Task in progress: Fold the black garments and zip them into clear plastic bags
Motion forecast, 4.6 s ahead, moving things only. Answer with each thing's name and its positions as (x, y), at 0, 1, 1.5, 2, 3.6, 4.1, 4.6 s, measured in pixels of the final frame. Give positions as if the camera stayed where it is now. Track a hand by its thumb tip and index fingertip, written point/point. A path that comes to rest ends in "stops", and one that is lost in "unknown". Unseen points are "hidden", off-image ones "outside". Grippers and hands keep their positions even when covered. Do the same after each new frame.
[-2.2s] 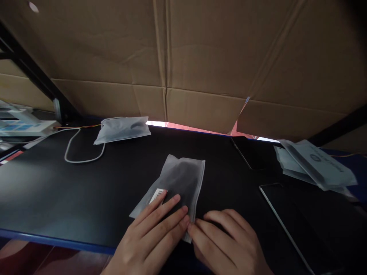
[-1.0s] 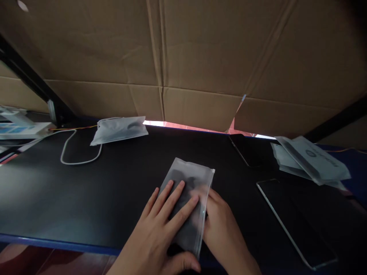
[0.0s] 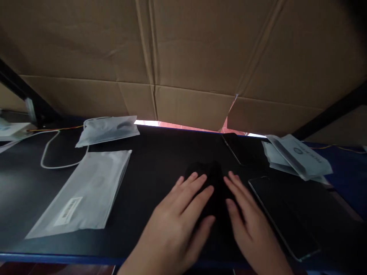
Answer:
black garment: (211, 195) (178, 197) (183, 200) (181, 212) (188, 204) (191, 205) (193, 198)
left hand: (202, 214)/(211, 188) (128, 189)/(128, 188) (156, 192)/(150, 192) (135, 192)/(146, 186) (176, 223)/(186, 194) (191, 194)/(186, 168) (180, 165)/(182, 152)
right hand: (231, 203)/(226, 179) (225, 206)/(215, 188) (227, 207)/(217, 194) (241, 204)/(227, 194) (244, 206)/(233, 187) (209, 188)/(205, 173) (219, 167)/(213, 155)

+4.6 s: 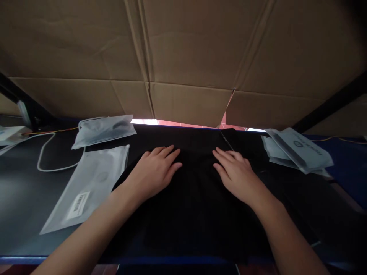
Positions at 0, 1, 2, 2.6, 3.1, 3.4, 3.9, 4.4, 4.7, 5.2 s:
black garment: (192, 195) (187, 203) (181, 190) (180, 188) (196, 191) (204, 190) (192, 187) (194, 187) (202, 188) (201, 190)
left hand: (178, 163)/(179, 150) (161, 252)/(177, 224) (189, 192)/(193, 170) (128, 176)/(117, 182) (180, 174)/(174, 182) (197, 185)/(195, 181) (169, 177)/(157, 181) (176, 172)/(162, 182) (223, 192)/(215, 190) (226, 211)/(217, 178)
right hand: (217, 163)/(212, 152) (239, 257)/(227, 237) (207, 188)/(202, 170) (234, 204)/(229, 183) (225, 206)/(221, 184) (224, 206)/(220, 186) (223, 209)/(218, 185) (238, 206)/(233, 183) (242, 205)/(235, 183) (244, 201)/(235, 182)

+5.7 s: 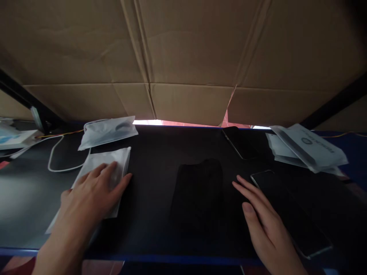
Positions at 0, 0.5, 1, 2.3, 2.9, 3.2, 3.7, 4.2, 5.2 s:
frosted zip bag with barcode label: (96, 186) (155, 185) (166, 180) (157, 179) (157, 181) (157, 184) (157, 182) (160, 196) (161, 209)
black garment: (198, 195) (198, 195) (198, 195) (199, 196) (196, 190) (195, 194) (192, 195) (184, 196) (185, 209)
left hand: (127, 172)/(117, 162) (160, 197)/(168, 195) (171, 193)/(179, 195) (160, 176)/(164, 174) (168, 176)/(173, 179) (174, 178)/(177, 184) (179, 183)/(182, 186) (168, 185)/(169, 166) (173, 194)/(179, 170)
right hand: (243, 203)/(234, 184) (189, 217)/(169, 200) (176, 210)/(171, 208) (206, 228)/(191, 195) (209, 204)/(194, 185) (185, 211)/(172, 192) (164, 208)/(158, 186) (160, 218)/(150, 193) (193, 227)/(182, 204)

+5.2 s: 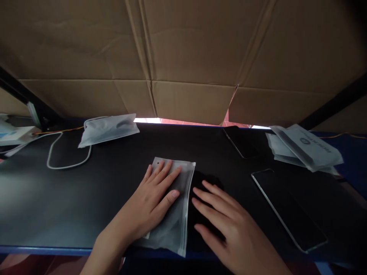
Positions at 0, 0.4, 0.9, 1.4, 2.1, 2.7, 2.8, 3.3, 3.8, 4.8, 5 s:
frosted zip bag with barcode label: (165, 206) (170, 213) (167, 210) (170, 209) (174, 222) (167, 203) (167, 206) (161, 199) (98, 191) (93, 199) (92, 197)
black garment: (189, 206) (175, 210) (170, 208) (173, 206) (176, 221) (168, 209) (168, 210) (164, 197) (103, 189) (101, 197) (100, 195)
left hand: (176, 192)/(181, 168) (188, 215)/(190, 174) (184, 205)/(186, 171) (185, 208)/(187, 171) (196, 169)/(194, 177) (181, 149)/(180, 159) (181, 151)/(181, 158) (172, 199)/(174, 177) (106, 190)/(111, 175) (174, 202)/(182, 180) (128, 181)/(118, 159)
right hand: (196, 223)/(185, 201) (171, 225)/(157, 198) (171, 219)/(157, 205) (170, 217)/(156, 200) (203, 172)/(200, 179) (189, 246)/(191, 256) (190, 252)/(188, 263) (219, 200)/(217, 208) (220, 202)/(218, 214) (214, 203)/(209, 188) (214, 204)/(209, 187)

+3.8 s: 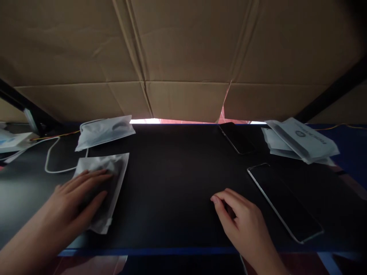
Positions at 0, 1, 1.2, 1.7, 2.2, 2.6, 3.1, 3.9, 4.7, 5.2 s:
frosted zip bag with barcode label: (92, 192) (84, 200) (86, 199) (138, 196) (163, 203) (171, 193) (173, 193) (181, 192) (180, 192) (144, 181)
black garment: (96, 191) (93, 198) (94, 197) (143, 192) (168, 200) (174, 190) (178, 189) (185, 188) (181, 192) (206, 197)
left hand: (101, 191)/(106, 177) (168, 200)/(176, 178) (123, 182)/(112, 160) (155, 194)/(155, 165) (147, 226)/(175, 199) (172, 218)/(191, 202) (184, 225)/(198, 212) (196, 230)/(205, 216) (186, 214)/(188, 182) (143, 199)/(142, 173)
right hand: (214, 198)/(213, 210) (208, 199)/(204, 185) (208, 200)/(204, 184) (209, 199)/(204, 185) (210, 199)/(204, 185) (202, 220)/(189, 217) (202, 216)/(195, 221) (213, 166)/(211, 169) (193, 194)/(186, 188) (227, 188)/(224, 185)

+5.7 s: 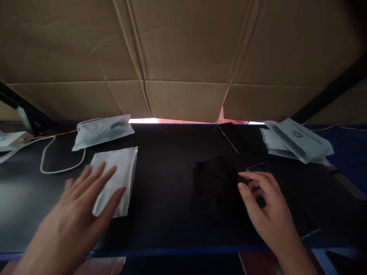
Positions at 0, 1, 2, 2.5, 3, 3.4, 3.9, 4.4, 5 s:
black garment: (217, 189) (179, 190) (178, 206) (187, 208) (188, 201) (182, 199) (182, 197) (184, 197) (186, 198)
right hand: (238, 186)/(235, 178) (222, 195)/(215, 193) (250, 205)/(240, 195) (236, 176)/(234, 177) (220, 181)/(213, 171) (224, 204)/(220, 192) (242, 230)/(236, 223) (208, 194)/(204, 174) (211, 171)/(203, 158)

